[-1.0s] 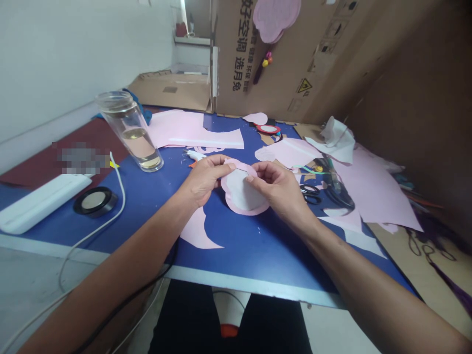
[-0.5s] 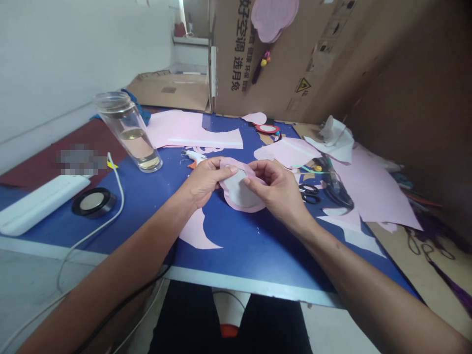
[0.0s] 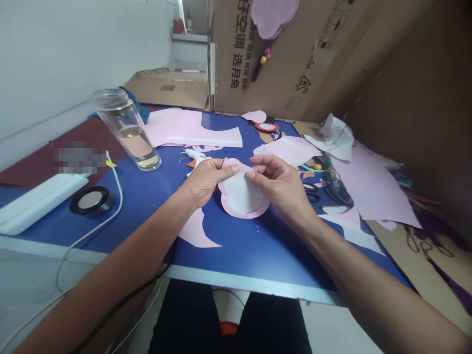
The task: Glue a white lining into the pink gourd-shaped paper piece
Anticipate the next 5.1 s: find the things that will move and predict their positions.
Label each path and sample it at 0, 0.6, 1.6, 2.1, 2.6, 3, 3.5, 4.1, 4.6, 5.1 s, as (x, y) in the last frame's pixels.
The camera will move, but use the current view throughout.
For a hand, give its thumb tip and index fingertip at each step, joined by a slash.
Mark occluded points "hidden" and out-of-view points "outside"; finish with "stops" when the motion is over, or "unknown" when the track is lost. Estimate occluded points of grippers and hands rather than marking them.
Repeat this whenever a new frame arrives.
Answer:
pink gourd-shaped paper piece with white lining: (243, 191) (242, 193) (244, 195) (244, 198) (243, 197) (241, 192) (243, 178) (244, 162) (240, 158) (237, 157)
left hand: (245, 169)/(242, 170) (245, 167)/(239, 170) (237, 148)/(234, 170) (243, 164)/(235, 172) (244, 165)/(234, 174) (243, 161)/(237, 170) (240, 161)/(236, 170) (243, 161)/(238, 170) (239, 162)/(236, 171) (245, 172)/(240, 171)
right hand: (245, 174)/(251, 162) (244, 175)/(250, 162) (244, 176)/(250, 163) (245, 177)/(249, 164) (242, 177)/(247, 164) (243, 179)/(247, 167) (249, 172)/(252, 163) (256, 165)/(262, 158) (255, 166)/(260, 159) (250, 169)/(255, 161)

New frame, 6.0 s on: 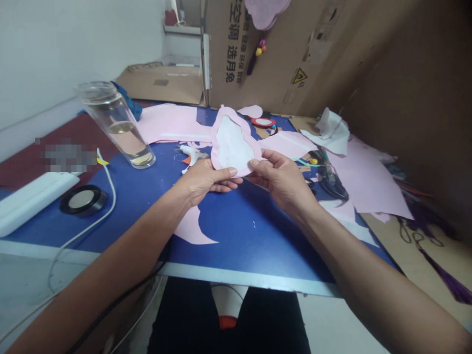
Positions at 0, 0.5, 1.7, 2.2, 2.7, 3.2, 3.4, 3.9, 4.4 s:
left hand: (241, 170)/(238, 172) (242, 169)/(238, 172) (233, 158)/(234, 165) (231, 158)/(236, 159) (231, 158)/(236, 159) (230, 158)/(235, 158) (229, 157)/(235, 157) (230, 156)/(233, 156) (234, 157)/(237, 160)
right hand: (247, 161)/(252, 155) (250, 161)/(255, 153) (253, 156)/(258, 152) (250, 159)/(254, 153) (254, 155)/(259, 151) (254, 155)/(260, 152) (255, 154)/(261, 152) (253, 155)/(255, 153) (252, 157)/(255, 153)

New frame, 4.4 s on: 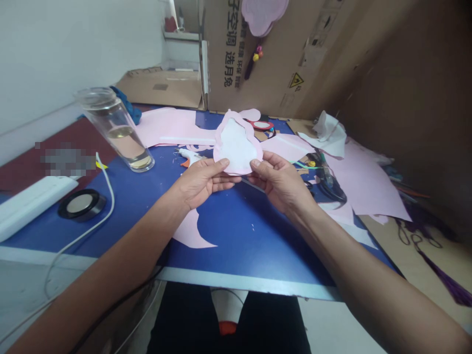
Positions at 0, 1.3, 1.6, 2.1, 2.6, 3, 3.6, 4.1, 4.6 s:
pink gourd-shaped paper piece with white lining: (237, 145) (233, 145) (233, 145) (238, 142) (234, 146) (234, 149) (231, 153) (229, 155) (234, 159)
left hand: (232, 160)/(235, 163) (241, 172)/(239, 174) (241, 174)/(239, 175) (235, 162)/(231, 169) (224, 150)/(220, 157) (222, 152)/(216, 158) (218, 149)/(216, 154) (217, 148)/(214, 155) (225, 149)/(214, 165)
right hand: (250, 160)/(253, 156) (244, 166)/(248, 159) (245, 166)/(248, 159) (249, 162)/(251, 157) (246, 166)/(247, 159) stops

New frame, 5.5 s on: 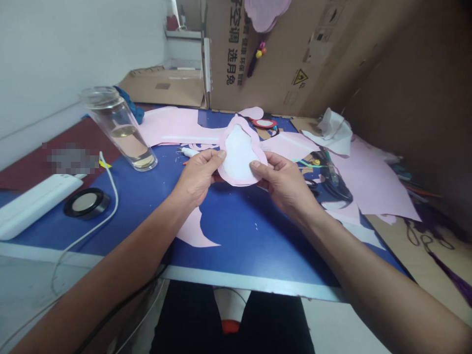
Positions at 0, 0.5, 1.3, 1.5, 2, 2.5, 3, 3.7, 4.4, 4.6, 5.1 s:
pink gourd-shaped paper piece with white lining: (241, 153) (243, 149) (235, 142) (233, 143) (238, 140) (240, 140) stops
left hand: (231, 148)/(222, 163) (243, 169)/(237, 171) (242, 170)/(237, 169) (242, 170)/(238, 169) (237, 158)/(235, 168) (234, 153)/(232, 167) (234, 155)/(231, 165) (236, 159)/(230, 168) (240, 167)/(239, 170) (239, 167)/(237, 168) (239, 161)/(235, 168)
right hand: (249, 162)/(249, 156) (252, 160)/(251, 155) (250, 164)/(254, 156) (249, 164)/(253, 156) (252, 161)/(258, 154) (255, 159)/(260, 153) (255, 158)/(260, 153) (255, 160)/(259, 153) (252, 162)/(257, 154) stops

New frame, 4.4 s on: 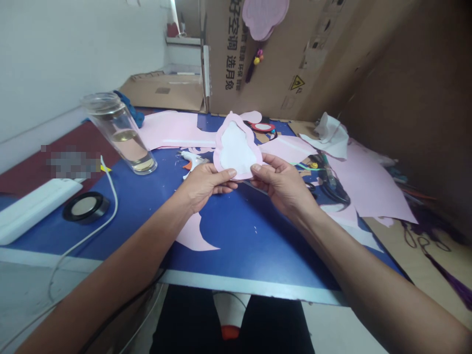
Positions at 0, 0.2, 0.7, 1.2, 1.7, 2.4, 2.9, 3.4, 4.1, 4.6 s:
pink gourd-shaped paper piece with white lining: (237, 148) (236, 146) (239, 147) (240, 149) (240, 149) (242, 146) (250, 139) (255, 138) (277, 123) (269, 130)
left hand: (239, 171)/(238, 174) (238, 170)/(236, 172) (238, 165)/(234, 171) (224, 151)/(224, 163) (203, 152)/(204, 159) (152, 217)/(158, 194) (149, 336)/(131, 292) (220, 313)/(229, 302) (247, 125)/(247, 129) (259, 144)/(262, 149)
right hand: (250, 166)/(255, 158) (247, 169)/(251, 161) (248, 167)/(253, 160) (249, 167)/(254, 159) (250, 167)/(254, 159) (253, 165)/(255, 156) (262, 160)/(265, 149) (264, 159)/(267, 149) (285, 143)/(290, 135) (279, 148)/(282, 139)

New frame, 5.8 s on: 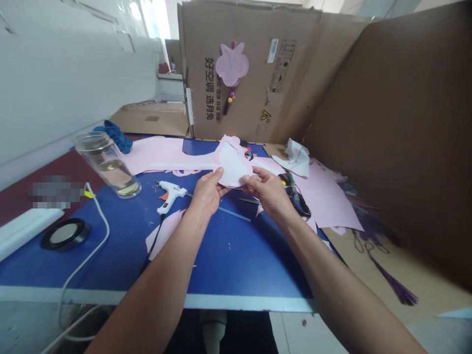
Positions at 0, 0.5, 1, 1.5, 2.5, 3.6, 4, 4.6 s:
pink gourd-shaped paper piece with white lining: (232, 163) (237, 165) (238, 164) (236, 166) (236, 166) (234, 174) (232, 195) (232, 195)
left hand: (223, 167)/(225, 169) (238, 181)/(239, 178) (235, 180)/(237, 178) (229, 174)/(232, 174) (229, 174)/(232, 174) (224, 175)/(221, 171) (214, 174)/(207, 163) (222, 175)/(223, 166)
right hand: (242, 176)/(246, 170) (245, 177)/(251, 169) (246, 175)/(251, 168) (246, 177)/(250, 168) (249, 173)/(251, 168) (245, 179)/(249, 173) (243, 185)/(245, 175) (307, 191)/(298, 182)

